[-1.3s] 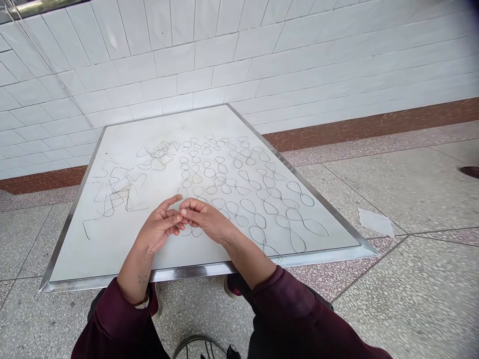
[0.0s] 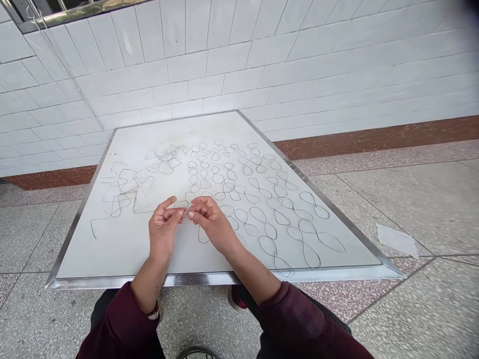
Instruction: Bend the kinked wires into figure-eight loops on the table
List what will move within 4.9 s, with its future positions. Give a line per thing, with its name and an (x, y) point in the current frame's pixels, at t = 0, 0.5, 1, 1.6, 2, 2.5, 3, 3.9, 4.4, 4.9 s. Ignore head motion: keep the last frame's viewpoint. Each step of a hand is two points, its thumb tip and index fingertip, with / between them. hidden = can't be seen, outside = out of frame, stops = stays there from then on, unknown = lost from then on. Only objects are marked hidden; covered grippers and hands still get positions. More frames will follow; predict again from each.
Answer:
short thin dark wire: (186, 211) (187, 213) (192, 220) (191, 221) (191, 224) (189, 223) (190, 224) (185, 219) (189, 221) (178, 219)
left hand: (182, 209)/(175, 198) (186, 213)/(173, 195) (194, 221)/(182, 198) (193, 221)/(182, 200) (194, 223)/(185, 201) (191, 221)/(181, 200) (190, 221)/(184, 203) (183, 215)/(172, 199) (189, 219)/(179, 201) (174, 211)/(164, 200)
right hand: (189, 212)/(192, 204) (188, 214)/(188, 206) (195, 207)/(191, 213) (191, 210)/(190, 213) (195, 214)/(189, 219) (193, 215)/(189, 214) (194, 210)/(187, 214) (190, 208)/(186, 208) (195, 209)/(188, 211) (182, 218)/(182, 217)

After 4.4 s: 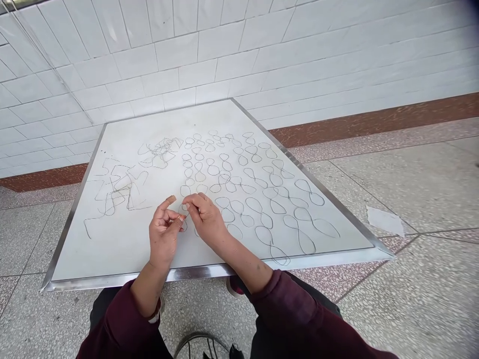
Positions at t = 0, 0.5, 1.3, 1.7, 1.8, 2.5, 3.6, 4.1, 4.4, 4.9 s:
short thin dark wire: (184, 216) (173, 215) (178, 212) (179, 214) (180, 214) (177, 213) (176, 214) (174, 215) (177, 214) (178, 212)
left hand: (183, 214)/(173, 197) (168, 207)/(158, 197) (174, 208)/(168, 193) stops
right hand: (189, 204)/(182, 206) (176, 214)/(177, 213) (182, 213)/(182, 215) (183, 213)/(183, 216) (183, 213)/(183, 216) (180, 213)/(180, 212) (177, 212)/(179, 218) (176, 212)/(176, 218) (179, 212)/(179, 218) (180, 212)/(180, 215)

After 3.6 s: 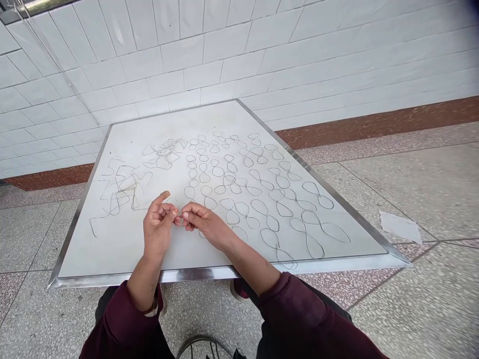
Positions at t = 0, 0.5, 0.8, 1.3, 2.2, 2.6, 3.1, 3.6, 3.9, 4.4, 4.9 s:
short thin dark wire: (180, 214) (178, 215) (181, 214) (182, 212) (182, 184) (180, 176) stops
left hand: (176, 208)/(168, 193) (176, 209)/(168, 193) (179, 210)/(171, 193) (179, 208)/(171, 194) (153, 204)/(152, 194) (145, 203)/(145, 194) (92, 206)/(88, 201) (87, 210)/(81, 204) (76, 214)/(62, 208) (92, 226)/(87, 208) (86, 223)/(86, 210)
right hand: (181, 212)/(183, 218) (181, 212)/(180, 218) (183, 212)/(184, 218) (184, 213)/(184, 215) (184, 185)/(185, 187) (184, 177)/(184, 178) (169, 186)/(168, 189) (152, 209)/(151, 213) (145, 209)/(145, 210) (147, 221)/(148, 218) (150, 251)/(146, 255)

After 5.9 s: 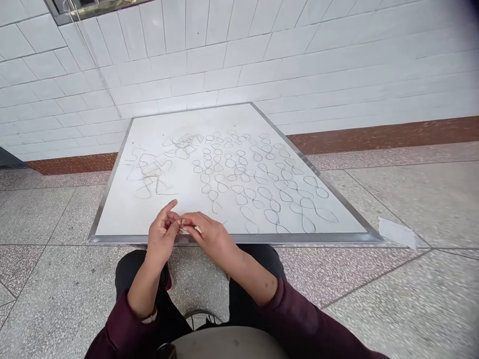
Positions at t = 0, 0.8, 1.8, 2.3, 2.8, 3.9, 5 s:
thin kinked dark wire: (180, 223) (236, 251) (252, 259) (219, 233) (229, 245) (257, 263) (259, 272)
left hand: (181, 217)/(176, 201) (226, 251)/(226, 229) (243, 273)/(242, 241) (194, 230)/(195, 213) (218, 249)/(219, 222) (229, 263)/(205, 216) (226, 261)/(247, 242)
right hand: (187, 223)/(180, 220) (251, 248)/(235, 247) (262, 250)/(251, 250) (250, 226)/(240, 227) (240, 233)/(231, 233) (248, 254)/(244, 261) (253, 266)/(248, 274)

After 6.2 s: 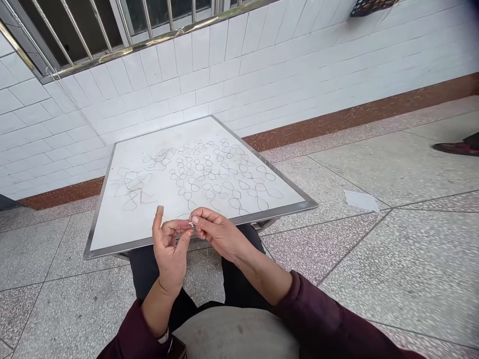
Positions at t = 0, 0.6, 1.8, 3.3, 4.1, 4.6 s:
thin kinked dark wire: (192, 226) (186, 227) (188, 232) (189, 235) (183, 239) (181, 240)
left hand: (189, 229)/(159, 207) (182, 229)/(160, 207) (187, 233)/(173, 212) (184, 236)/(171, 216) (181, 235)/(173, 217) (180, 236)/(177, 226)
right hand: (191, 217)/(192, 222) (186, 221)/(189, 227) (191, 222)/(184, 223) (194, 227)/(186, 225) (184, 239)/(183, 239) (185, 236)/(183, 242)

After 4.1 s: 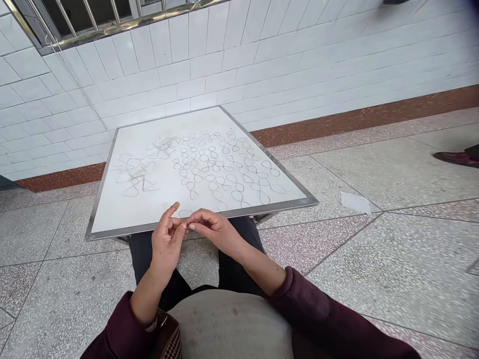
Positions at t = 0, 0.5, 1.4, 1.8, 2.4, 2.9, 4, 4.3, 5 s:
thin kinked dark wire: (188, 225) (185, 225) (183, 217) (193, 219) (192, 227) (192, 235) (189, 233) stops
left hand: (186, 221)/(177, 204) (185, 222)/(182, 213) (169, 221)/(167, 212) (183, 231)/(186, 224) (184, 238)/(198, 245) (194, 242)/(202, 261) (190, 233)/(185, 219) stops
right hand: (189, 225)/(188, 225) (190, 222)/(187, 228) (195, 213)/(196, 217) (196, 209)/(197, 213) (194, 215)/(194, 219) (190, 227)/(193, 234) (191, 231)/(191, 236) (189, 230)/(190, 232) (186, 229)/(175, 225)

